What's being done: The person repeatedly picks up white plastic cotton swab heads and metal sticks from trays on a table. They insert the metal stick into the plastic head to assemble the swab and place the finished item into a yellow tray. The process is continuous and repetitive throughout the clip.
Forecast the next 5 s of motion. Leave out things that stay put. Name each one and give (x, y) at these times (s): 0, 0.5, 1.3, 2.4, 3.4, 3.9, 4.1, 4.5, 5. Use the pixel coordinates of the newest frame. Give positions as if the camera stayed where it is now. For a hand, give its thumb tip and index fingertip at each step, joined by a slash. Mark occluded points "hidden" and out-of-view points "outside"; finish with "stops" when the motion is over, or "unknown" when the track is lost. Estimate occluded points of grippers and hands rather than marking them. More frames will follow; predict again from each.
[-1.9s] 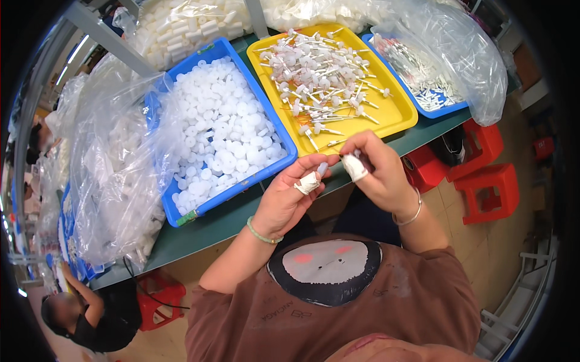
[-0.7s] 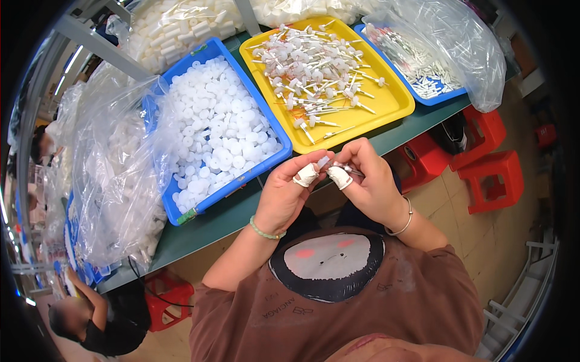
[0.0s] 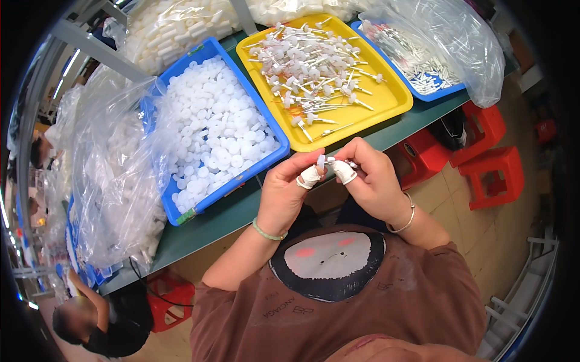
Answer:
left hand: (317, 171)/(319, 152) (323, 170)/(323, 152) (313, 168)/(319, 149) (311, 171)/(312, 148) (311, 170)/(311, 147) (318, 174)/(319, 152) (317, 173)/(318, 151) (306, 170)/(309, 150) (307, 167)/(307, 147)
right hand: (337, 169)/(339, 162) (341, 173)/(340, 159) (353, 173)/(343, 161) (342, 173)/(344, 158) (349, 172)/(348, 164) (341, 170)/(335, 170) (340, 175)/(335, 173) (430, 85)/(424, 73) (414, 88)/(409, 79)

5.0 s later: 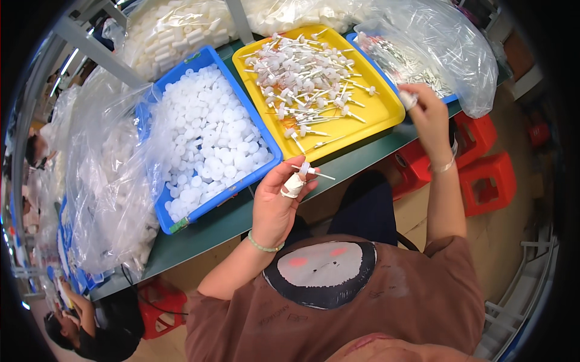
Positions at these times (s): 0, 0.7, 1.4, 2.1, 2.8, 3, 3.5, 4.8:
handful of round white plastic heads: hidden hidden hidden hidden hidden hidden (179, 147) (297, 202)
left hand: (299, 178)/(300, 158) (308, 179)/(305, 157) (320, 188)/(320, 157) (244, 166)/(241, 138) (225, 157)/(221, 151) (204, 136)/(206, 130) (158, 129)/(169, 122) (291, 173)/(312, 165)
right hand: (407, 100)/(403, 91) (338, 179)/(332, 166) (360, 65)/(356, 50) (335, 122)/(330, 115) (332, 109)/(328, 99) (333, 111)/(329, 101) (335, 107)/(331, 99) (331, 181)/(332, 171)

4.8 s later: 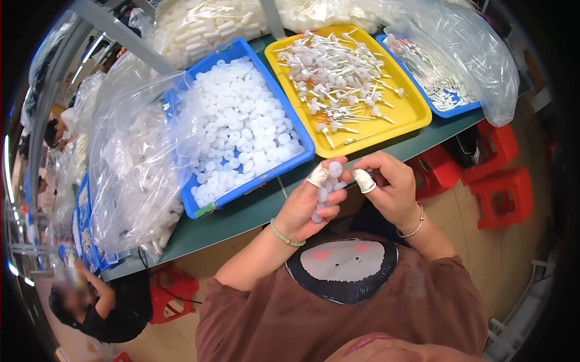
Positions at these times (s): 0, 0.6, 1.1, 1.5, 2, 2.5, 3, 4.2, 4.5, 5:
handful of round white plastic heads: (324, 195) (320, 193) (320, 192) (324, 192) (323, 184) (315, 194) (317, 182) (315, 178) (312, 179) (318, 182)
round white plastic head: (335, 169) (339, 161) (341, 158) (343, 162) (346, 165) (339, 163) (346, 175) (331, 167) (331, 168) (340, 171)
thin metal stick: hidden hidden hidden (366, 170) (359, 170) (348, 166) hidden (353, 171) (354, 170) (358, 173)
left hand: (321, 166)/(341, 160) (326, 161)/(334, 157) (327, 162)/(334, 155) (336, 168)/(336, 151) (344, 174)/(342, 153) (334, 167)/(340, 156) (344, 183)/(342, 169) (329, 172)/(335, 161) (329, 173)/(334, 160) (339, 178)/(343, 161)
right hand: (359, 177)/(361, 167) (354, 173)/(360, 167) (354, 173)/(364, 166) (354, 172)/(363, 167) (351, 177)/(357, 164) (356, 173)/(356, 167) (354, 181)/(358, 175) (418, 126)/(416, 118) (373, 176)/(371, 166) (374, 179)/(369, 171)

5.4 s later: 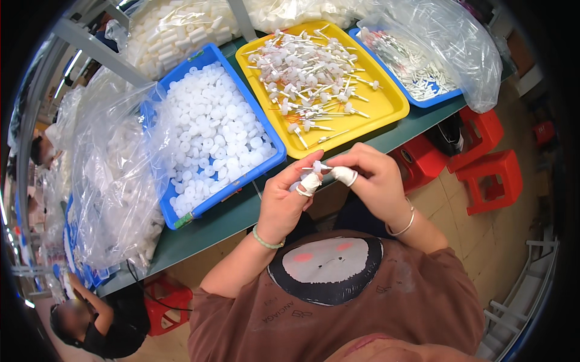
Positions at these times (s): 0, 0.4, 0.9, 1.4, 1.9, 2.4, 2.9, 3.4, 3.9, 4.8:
handful of round white plastic heads: (296, 186) (296, 179) (294, 182) (295, 183) (295, 187) (293, 189) (291, 194) (292, 192) (291, 195) (291, 197)
thin metal stick: hidden hidden hidden hidden (322, 141) (323, 164) (325, 161) (324, 166) (323, 166) (315, 164)
left hand: (316, 177)/(318, 154) (312, 173)/(319, 157) (293, 164)/(312, 149) (290, 159)/(312, 152) (294, 162)/(313, 151) (292, 158)/(310, 149) (297, 158)/(310, 146) (297, 159)/(308, 147) (300, 162)/(310, 147) (299, 164)/(311, 146)
right hand: (338, 175)/(335, 166) (363, 88)/(355, 74) (321, 115)/(312, 107) (322, 90)/(319, 82) (330, 148)/(328, 137) (332, 172)/(334, 157) (335, 172)/(339, 157) (331, 173)/(336, 160) (331, 174)/(338, 161) (322, 170)/(321, 166)

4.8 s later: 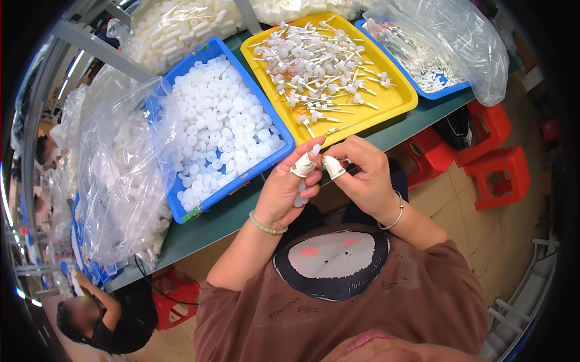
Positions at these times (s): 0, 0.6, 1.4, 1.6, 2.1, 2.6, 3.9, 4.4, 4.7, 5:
handful of round white plastic heads: (300, 190) (300, 187) (301, 191) (299, 189) (299, 185) (301, 176) (299, 185) stops
round white plastic head: (315, 150) (319, 154) (317, 154) (318, 156) (322, 157) (326, 161) (318, 156) (320, 156) stops
thin metal stick: (324, 157) (327, 157) (323, 157) (328, 158) (331, 158) hidden (338, 153) (340, 155) (336, 156) (331, 153)
left hand: (308, 156)/(319, 139) (313, 161)/(320, 142) (311, 158)/(320, 142) (315, 162)/(324, 144) (320, 165)/(325, 144) (323, 167)/(328, 151) (314, 162)/(320, 147) (316, 162)/(321, 148) (321, 164)/(324, 144) (316, 162)/(324, 143)
right hand: (331, 163)/(330, 158) (331, 166)/(331, 161) (328, 163)/(334, 155) (328, 163)/(333, 153) (338, 164)/(336, 157) (340, 172)/(341, 165) (359, 157)/(350, 146) (361, 160)/(354, 148) (352, 160)/(351, 146) (348, 156)/(346, 145)

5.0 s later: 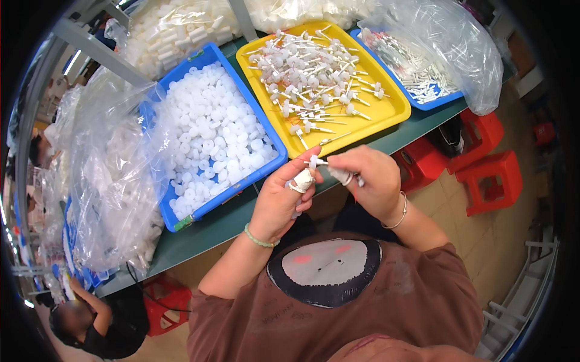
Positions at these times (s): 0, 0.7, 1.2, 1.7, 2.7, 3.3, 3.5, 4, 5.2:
handful of round white plastic heads: (294, 195) (290, 202) (291, 204) (291, 213) (301, 181) (298, 186) (298, 187) (293, 190) (293, 183)
round white plastic head: hidden (307, 173) (312, 170) (316, 173) (329, 170) (327, 174) (330, 176) (322, 178) (318, 169)
left hand: (309, 172)/(317, 153) (299, 170)/(315, 164) (300, 167)/(317, 159) (305, 173)/(319, 161) (324, 173)/(330, 166) (323, 180)/(327, 171) (325, 180)/(328, 171) (317, 180)/(318, 172) (314, 173)/(319, 165)
right hand: (340, 167)/(339, 156) (340, 176)/(339, 165) (327, 186)/(326, 182) (330, 181)/(329, 174) (333, 177)/(334, 170) (339, 180)/(339, 174) (337, 184)/(337, 178) (331, 185)/(333, 179) (413, 108)/(406, 93)

